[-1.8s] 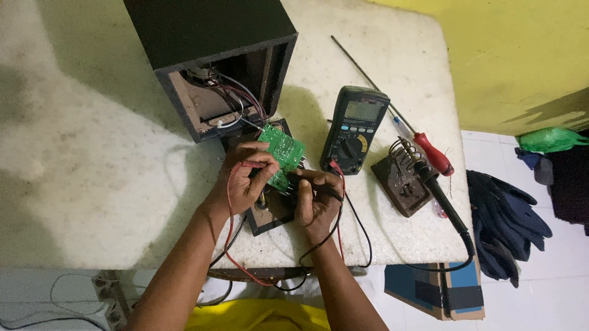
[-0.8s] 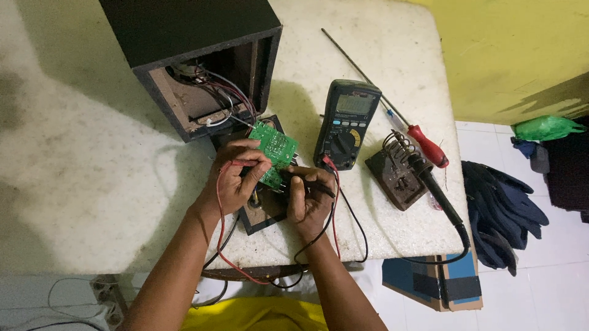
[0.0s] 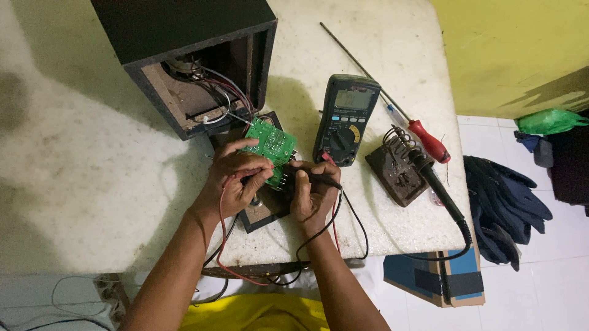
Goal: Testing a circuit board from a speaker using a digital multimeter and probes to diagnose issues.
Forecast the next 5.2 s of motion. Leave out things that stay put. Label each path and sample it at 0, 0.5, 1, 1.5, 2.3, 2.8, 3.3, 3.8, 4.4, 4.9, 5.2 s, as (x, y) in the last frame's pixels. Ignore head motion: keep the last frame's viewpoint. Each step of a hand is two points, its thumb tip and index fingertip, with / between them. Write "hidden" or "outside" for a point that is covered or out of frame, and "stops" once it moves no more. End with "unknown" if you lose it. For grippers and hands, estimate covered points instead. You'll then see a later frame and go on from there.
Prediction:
red multimeter probe: (247, 173) (246, 182) (245, 181) (249, 178) (250, 177) (248, 177) (211, 158) (219, 158) (204, 158) stops
left hand: (270, 171)/(269, 170) (269, 175)/(268, 172) (270, 174)/(268, 173) (271, 175)/(270, 172) (273, 173)/(270, 171) (272, 173)/(268, 173) (223, 153)/(226, 143) (244, 153)/(233, 144) (245, 160)/(220, 148) stops
right hand: (302, 170)/(314, 172) (304, 164)/(315, 162) (301, 162)/(313, 160) (301, 162)/(312, 161) (302, 161)/(312, 160) (301, 163)/(312, 160) (312, 167)/(315, 161) (282, 170)/(299, 156) (270, 177)/(299, 159) stops

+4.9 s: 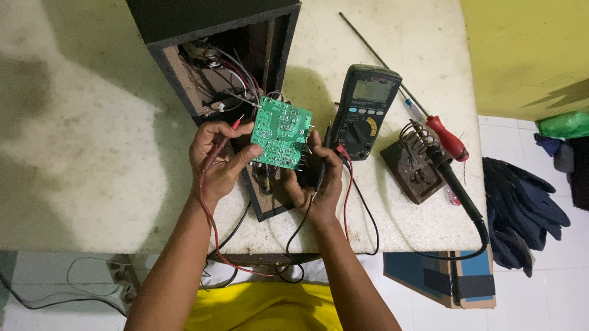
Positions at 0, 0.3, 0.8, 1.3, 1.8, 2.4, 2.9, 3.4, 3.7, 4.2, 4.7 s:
red multimeter probe: (220, 144) (221, 144) (224, 145) (235, 152) (235, 155) (231, 154) (237, 158) (218, 187) (245, 203) (259, 199) (260, 196)
left hand: (262, 149)/(236, 137) (262, 149)/(236, 136) (255, 148)/(242, 135) (266, 160)/(251, 140) (267, 168)/(250, 140) (254, 164)/(255, 144) (258, 163)/(251, 145) (235, 175)/(235, 159) (263, 189)/(258, 180) (272, 187)/(265, 188) (277, 182)/(268, 185)
right hand: (284, 168)/(315, 151) (286, 169)/(317, 152) (303, 161)/(320, 151) (309, 157)/(321, 152) (304, 163)/(323, 154) (306, 167)/(326, 153) (302, 167)/(323, 153) (305, 178)/(316, 154) stops

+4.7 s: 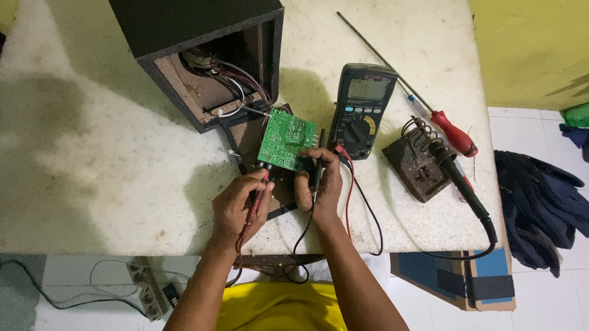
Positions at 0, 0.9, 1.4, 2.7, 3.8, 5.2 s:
right hand: (304, 177)/(311, 155) (315, 162)/(322, 161) (311, 162)/(317, 163) (309, 162)/(315, 161) (307, 161)/(309, 161) (311, 162)/(316, 162)

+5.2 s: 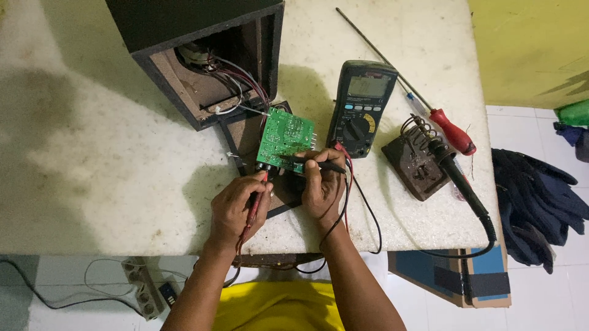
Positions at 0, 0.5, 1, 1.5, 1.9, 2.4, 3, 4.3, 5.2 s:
red multimeter probe: (256, 200) (257, 200) (257, 202) (265, 202) (264, 199) (257, 200) (261, 202) (252, 201) (233, 188)
left hand: (272, 185)/(265, 189) (271, 186)/(265, 190) (273, 186)/(265, 190) (281, 196)/(269, 190) (269, 192)/(271, 190) (268, 192)/(267, 190) (267, 193)/(266, 192) (263, 188)/(262, 189) (246, 178)/(249, 172)

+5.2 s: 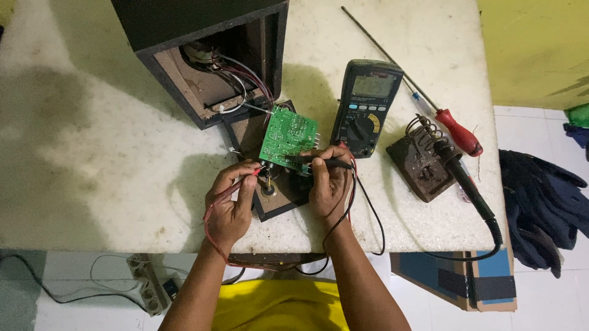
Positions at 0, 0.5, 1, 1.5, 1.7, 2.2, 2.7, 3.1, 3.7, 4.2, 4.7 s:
right hand: (317, 157)/(323, 157) (315, 158)/(319, 157) (316, 157)/(320, 158) (313, 157)/(316, 156) (312, 156)/(315, 157) (306, 157)/(314, 157) (308, 157)/(316, 157) (311, 155)/(316, 156) (305, 155)/(311, 154) (308, 156)/(313, 156) (304, 154)/(309, 156)

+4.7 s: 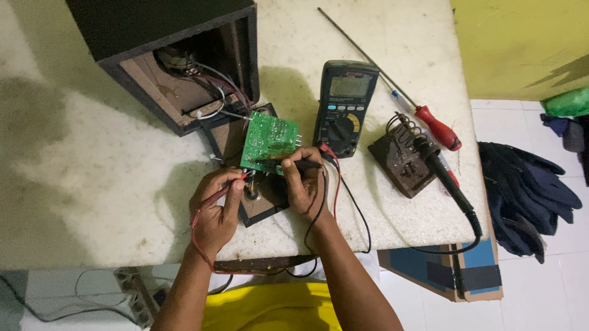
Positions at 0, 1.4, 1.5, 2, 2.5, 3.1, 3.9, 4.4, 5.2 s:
green circuit board: (270, 143) (270, 143) (270, 142) (268, 143) (268, 143) (268, 144) (268, 144) (266, 143) (260, 136)
red multimeter probe: (220, 193) (215, 192) (214, 192) (214, 192) (213, 192) (214, 192) (214, 191) (206, 190) (208, 186)
black multimeter probe: (292, 163) (293, 163) (293, 163) (293, 161) (295, 161) (293, 162) (293, 162) (312, 161) (318, 158)
left hand: (238, 182)/(239, 176) (231, 181)/(231, 177) (232, 181)/(232, 177) (230, 181)/(231, 177) (230, 181)/(231, 176) (232, 180)/(232, 175) (232, 180)/(232, 174) (219, 181)/(223, 172) (243, 169)/(229, 152)
right hand: (283, 158)/(289, 159) (285, 160)/(290, 160) (286, 160)/(291, 160) (285, 158)/(290, 159) (279, 156)/(286, 154) (287, 156)/(291, 156) (287, 158)/(292, 158) (312, 160)/(303, 150) (284, 169)/(314, 137)

